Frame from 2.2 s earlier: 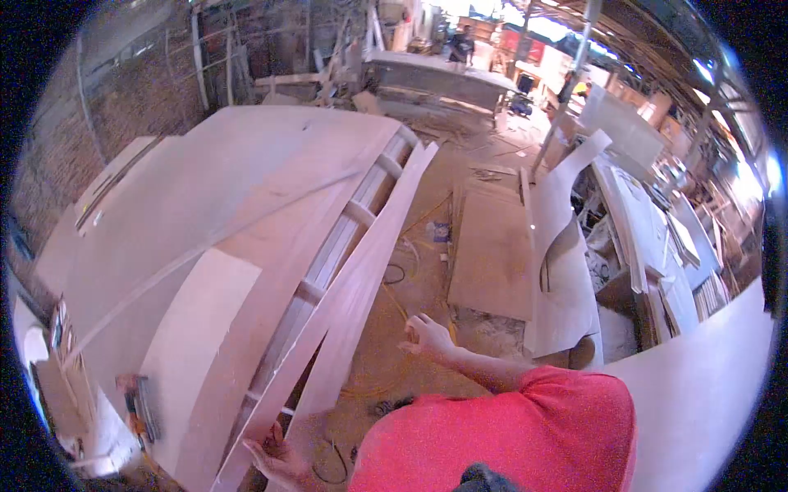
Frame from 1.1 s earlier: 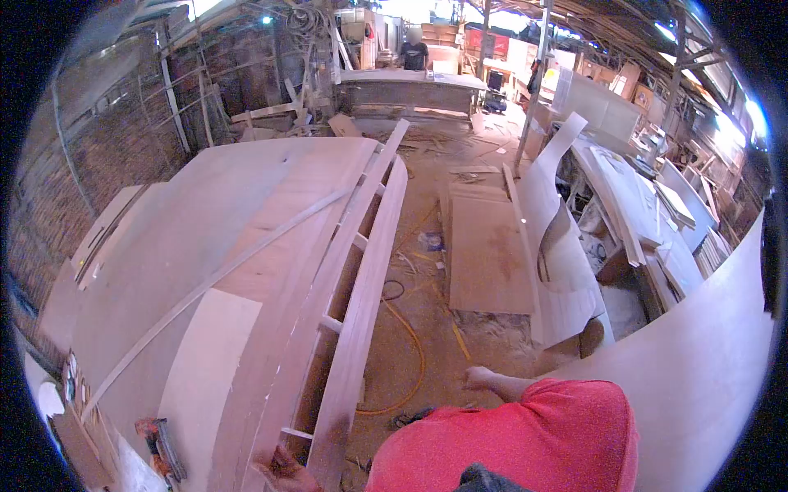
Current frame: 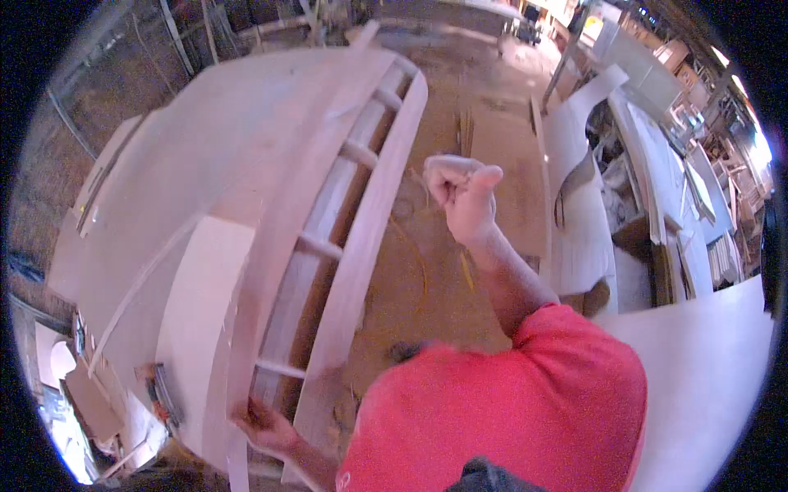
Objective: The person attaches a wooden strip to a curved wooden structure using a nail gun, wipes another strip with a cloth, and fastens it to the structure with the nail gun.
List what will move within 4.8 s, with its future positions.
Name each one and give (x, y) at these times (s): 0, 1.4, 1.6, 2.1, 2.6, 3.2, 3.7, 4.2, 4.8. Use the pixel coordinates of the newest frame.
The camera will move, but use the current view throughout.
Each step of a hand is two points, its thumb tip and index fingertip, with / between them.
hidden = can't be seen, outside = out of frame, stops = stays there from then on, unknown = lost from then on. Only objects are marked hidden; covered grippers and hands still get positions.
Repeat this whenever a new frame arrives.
long thin plywood strip: (266, 258) (187, 491) outside outside outside hidden outside (245, 438) (273, 265)
orange pneumatic nail gun: (158, 394) (158, 394) (158, 394) (158, 394) (161, 385) outside (340, 475) (536, 361) (568, 279)
left hand: (235, 423)/(233, 410) outside outside outside outside unknown
right hand: (460, 181)/(451, 205) (301, 438)/(299, 431) (264, 455)/(267, 446) (159, 428)/(158, 422) (162, 414)/(162, 408) outside outside (532, 395)/(528, 386) (565, 289)/(562, 285)

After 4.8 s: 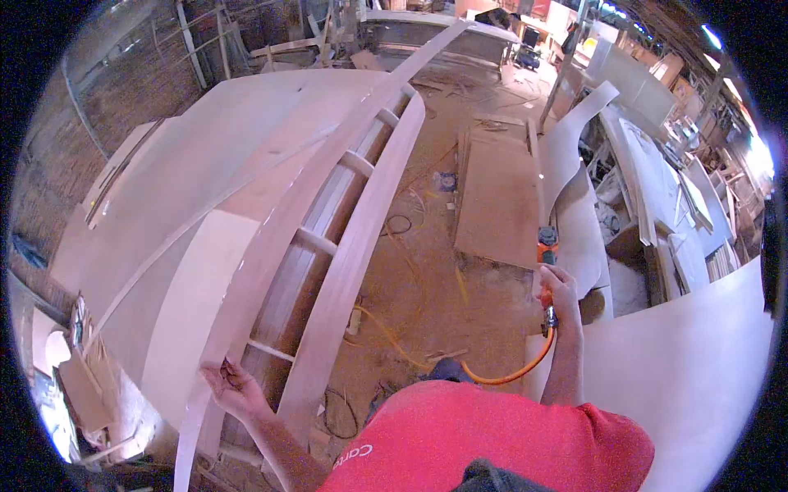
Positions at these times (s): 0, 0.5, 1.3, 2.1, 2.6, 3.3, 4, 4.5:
long thin plywood strip: (273, 240) (310, 182) (346, 148) (374, 186) (380, 136) (366, 140) (355, 156) (353, 151)
orange pneumatic nail gun: (547, 261) (525, 187) (460, 109) (427, 91) (421, 96) (404, 96) stops
left hand: (205, 373)/(209, 361) (245, 286)/(249, 278) (291, 198)/(295, 196) (288, 236)/(288, 238) (292, 256)/(293, 253) (293, 262)/(303, 257) (290, 262)/(300, 257) (289, 248)/(304, 250)
right hand: (541, 266)/(539, 265) (518, 184)/(517, 189) (454, 99)/(453, 105) (417, 81)/(417, 87) (405, 90)/(415, 92) (386, 94)/(393, 94) (383, 101)/(387, 99) (383, 101)/(386, 100)

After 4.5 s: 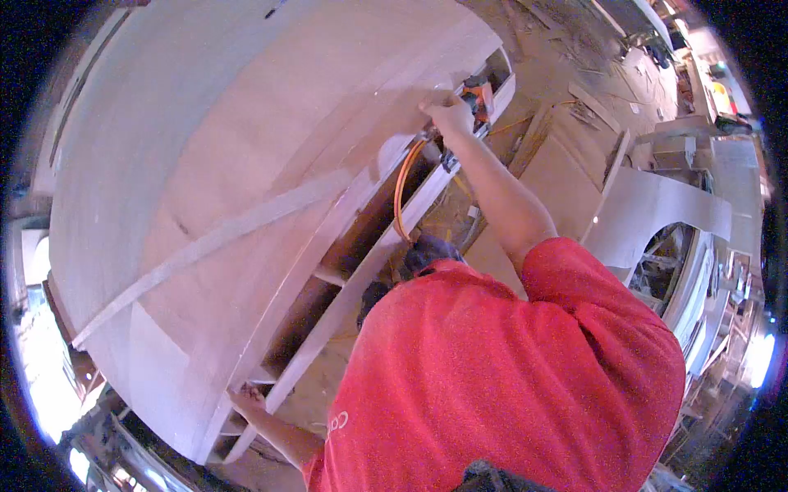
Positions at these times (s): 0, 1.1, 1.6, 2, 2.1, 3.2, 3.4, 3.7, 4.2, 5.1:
long thin plywood strip: (310, 256) (387, 156) (402, 134) (415, 124) (421, 110) (439, 89) (438, 90) (443, 87) (448, 81) (434, 95)
orange pneumatic nail gun: (468, 113) (474, 99) (513, 101) (564, 63) (549, 47) (505, 21) (504, 23) (511, 29) (504, 17) (538, 36)
left hand: (224, 385)/(240, 383) (443, 100)/(443, 70) (441, 103)/(438, 60) (435, 100)/(432, 62) (439, 100)/(436, 60) (433, 109)/(434, 67) stops
right hand: (424, 105)/(435, 98) (437, 114)/(458, 94) (491, 124)/(504, 104) (541, 76)/(543, 74) (531, 64)/(532, 64) (497, 40)/(497, 41) (495, 41)/(495, 41) (497, 43)/(496, 42) (498, 37)/(495, 35) (537, 56)/(547, 37)

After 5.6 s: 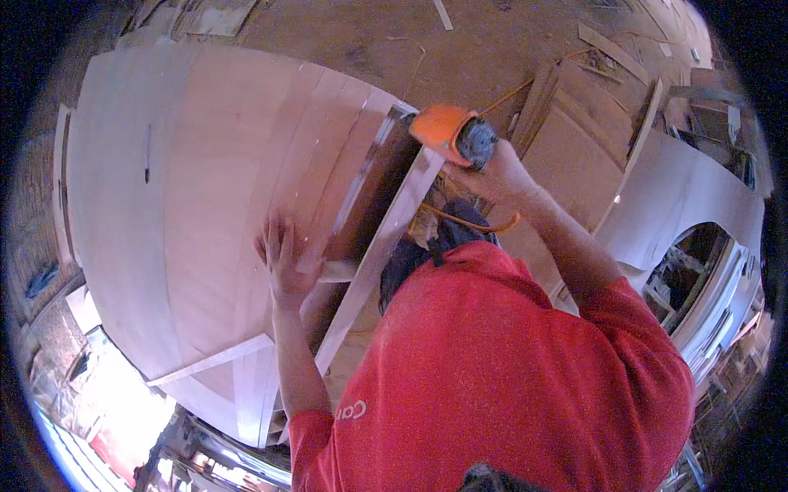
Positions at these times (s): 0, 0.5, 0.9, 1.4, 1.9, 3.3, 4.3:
long thin plywood strip: (308, 261) (303, 263) (307, 266) (305, 266) (306, 270) (302, 274) (301, 281)
orange pneumatic nail gun: (453, 138) (422, 137) (420, 139) (419, 140) (465, 123) (439, 96) (436, 97)
left hand: (319, 256)/(290, 220) (319, 256)/(290, 219) (328, 254)/(305, 214) (368, 183)/(363, 153) (358, 179)/(358, 159) (346, 179)/(355, 160) (347, 178)/(354, 157)
right hand: (445, 168)/(448, 144) (421, 171)/(426, 148) (420, 173)/(422, 150) (420, 173)/(425, 153) (449, 151)/(452, 135) (427, 120)/(421, 95) (427, 120)/(425, 91)

